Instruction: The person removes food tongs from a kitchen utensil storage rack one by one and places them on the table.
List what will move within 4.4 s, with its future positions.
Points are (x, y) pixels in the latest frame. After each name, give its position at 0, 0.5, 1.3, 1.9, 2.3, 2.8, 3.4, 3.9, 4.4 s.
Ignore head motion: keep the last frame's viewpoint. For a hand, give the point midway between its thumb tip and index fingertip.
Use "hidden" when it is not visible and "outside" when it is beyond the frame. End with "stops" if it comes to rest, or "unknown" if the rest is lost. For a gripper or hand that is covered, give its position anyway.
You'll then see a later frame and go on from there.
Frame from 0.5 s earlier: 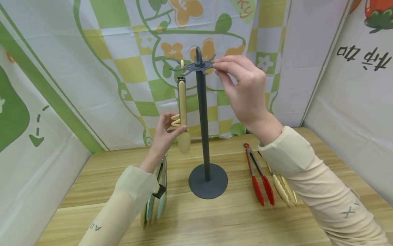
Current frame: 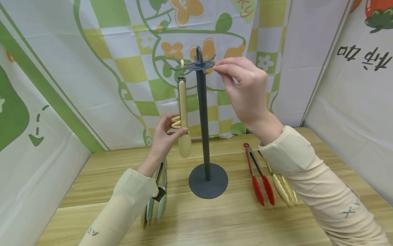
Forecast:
yellow silicone-tipped metal tongs: (183, 111) (182, 110) (174, 108) (167, 116) (159, 124) (147, 132) (136, 141) (126, 153) (121, 166)
left hand: (178, 122) (178, 120) (172, 118) (164, 126) (156, 131) (145, 138) (133, 147) (123, 154) (119, 164)

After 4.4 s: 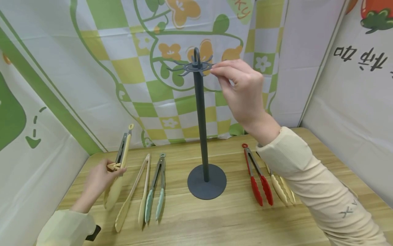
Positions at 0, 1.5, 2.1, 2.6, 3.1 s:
yellow silicone-tipped metal tongs: (119, 167) (117, 186) (118, 187) (119, 189) (119, 190)
left hand: (117, 165) (117, 186) stops

